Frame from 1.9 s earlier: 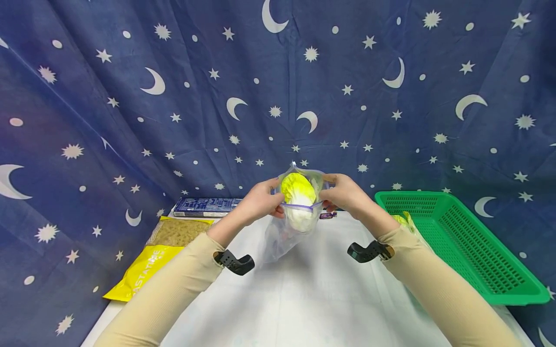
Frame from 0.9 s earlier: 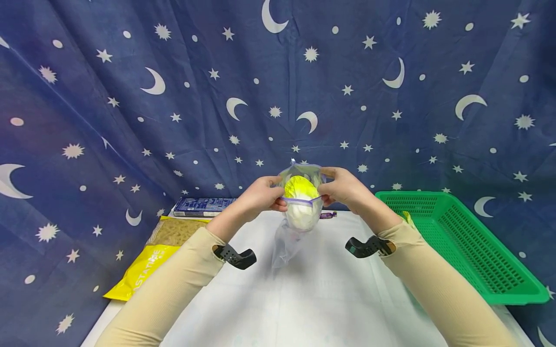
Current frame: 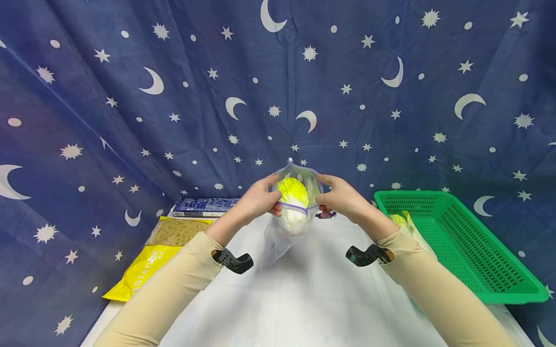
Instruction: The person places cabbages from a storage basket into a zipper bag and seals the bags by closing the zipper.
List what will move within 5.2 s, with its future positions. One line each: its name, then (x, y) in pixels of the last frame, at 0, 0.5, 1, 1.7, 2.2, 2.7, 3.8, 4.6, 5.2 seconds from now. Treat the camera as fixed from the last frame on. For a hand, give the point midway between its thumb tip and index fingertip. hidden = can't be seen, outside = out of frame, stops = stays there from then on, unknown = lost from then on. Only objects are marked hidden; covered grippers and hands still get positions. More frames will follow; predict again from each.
clear zipper bag with purple seal: (291, 211) (295, 212) (300, 213) (300, 213) (300, 213) (300, 213) (298, 222) (272, 225) (282, 238)
baby napa cabbage: (294, 204) (296, 206) (303, 208) (300, 210) (301, 211) (299, 214) (298, 227) (260, 237) (264, 248)
left hand: (278, 185) (277, 185) (278, 184) (280, 181) (280, 181) (280, 181) (276, 196) (267, 194) (288, 214)
right hand: (316, 189) (316, 184) (317, 176) (320, 177) (321, 177) (321, 179) (315, 190) (300, 211) (314, 230)

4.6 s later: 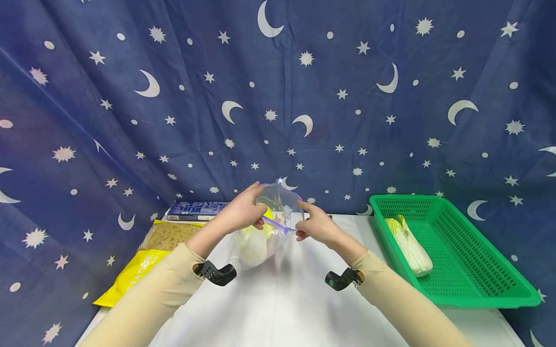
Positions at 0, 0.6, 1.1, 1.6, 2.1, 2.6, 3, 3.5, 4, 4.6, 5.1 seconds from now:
clear zipper bag with purple seal: (268, 228) (278, 242) (283, 243) stops
baby napa cabbage: (255, 241) (260, 252) stops
baby napa cabbage: (411, 246) (411, 246) (411, 246) (411, 246) (411, 246) (411, 246) (411, 246) (411, 246) (407, 243) (419, 235) (416, 209)
left hand: (263, 198) (284, 217) (287, 223) (287, 226) stops
right hand: (296, 214) (310, 234) (322, 230) (368, 202) (400, 205) (412, 226) (412, 237) (412, 241) (411, 240) (427, 229) (427, 207)

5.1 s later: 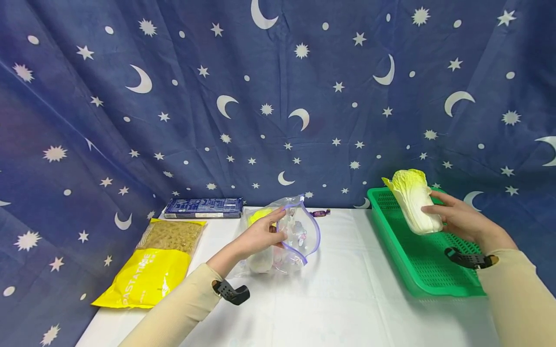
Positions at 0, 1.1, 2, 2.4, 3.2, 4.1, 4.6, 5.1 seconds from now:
baby napa cabbage: (414, 202) (338, 206) (316, 237) (317, 237) (313, 238) (314, 237) (310, 231) (304, 231)
right hand: (425, 199) (346, 209) (324, 237) (323, 240) (318, 240) (313, 227) (311, 225) (308, 227)

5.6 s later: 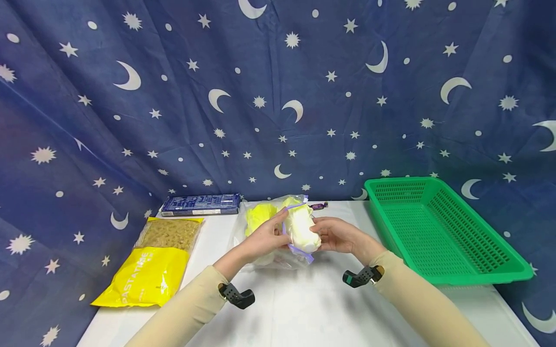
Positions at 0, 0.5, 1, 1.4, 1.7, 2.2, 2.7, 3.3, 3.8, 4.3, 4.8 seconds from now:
clear zipper bag with purple seal: (275, 235) (274, 234) (274, 233) (274, 233) (274, 232) (276, 232) (276, 232) (275, 226) (281, 217) (284, 213) (288, 212)
baby napa cabbage: (299, 226) (291, 224) (286, 224) (283, 224) (283, 224) (283, 224) (283, 225) (280, 222) (282, 213) (286, 212) (288, 216)
left hand: (290, 225) (290, 225) (287, 223) (286, 223) (285, 221) (283, 221) (282, 218) (270, 205) (266, 195) (265, 186) (263, 176)
right hand: (307, 225) (302, 224) (298, 225) (296, 229) (299, 230) (316, 229) (310, 228) (307, 214) (308, 198) (309, 185) (309, 176)

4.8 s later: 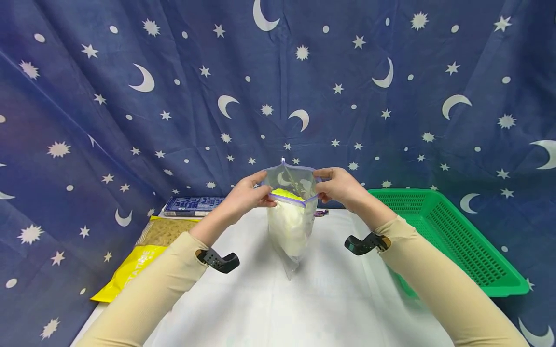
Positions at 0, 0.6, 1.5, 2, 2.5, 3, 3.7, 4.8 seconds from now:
baby napa cabbage: (291, 221) (295, 226) (294, 232) (293, 234) (292, 235) (293, 234) (295, 228) (296, 219)
left hand: (268, 180) (272, 183) (276, 188) (276, 190) (271, 180) (276, 166) (268, 177) (246, 180)
right hand: (313, 182) (313, 184) (307, 200) (304, 222) (305, 223) (308, 222) (322, 220) (335, 184)

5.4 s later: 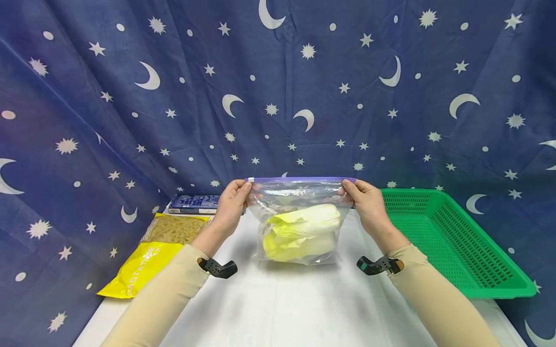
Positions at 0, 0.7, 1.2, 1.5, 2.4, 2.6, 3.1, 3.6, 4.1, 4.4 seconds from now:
clear zipper bag with purple seal: (300, 221) (306, 226) (309, 227) stops
baby napa cabbage: (302, 225) (310, 231) (311, 233) stops
left hand: (250, 185) (259, 196) (263, 196) (265, 196) (261, 193) (262, 193) (262, 194) (260, 195) (267, 196) (267, 197)
right hand: (341, 184) (345, 192) (342, 168) (301, 176) (266, 191) (266, 192) (267, 194) (274, 195) stops

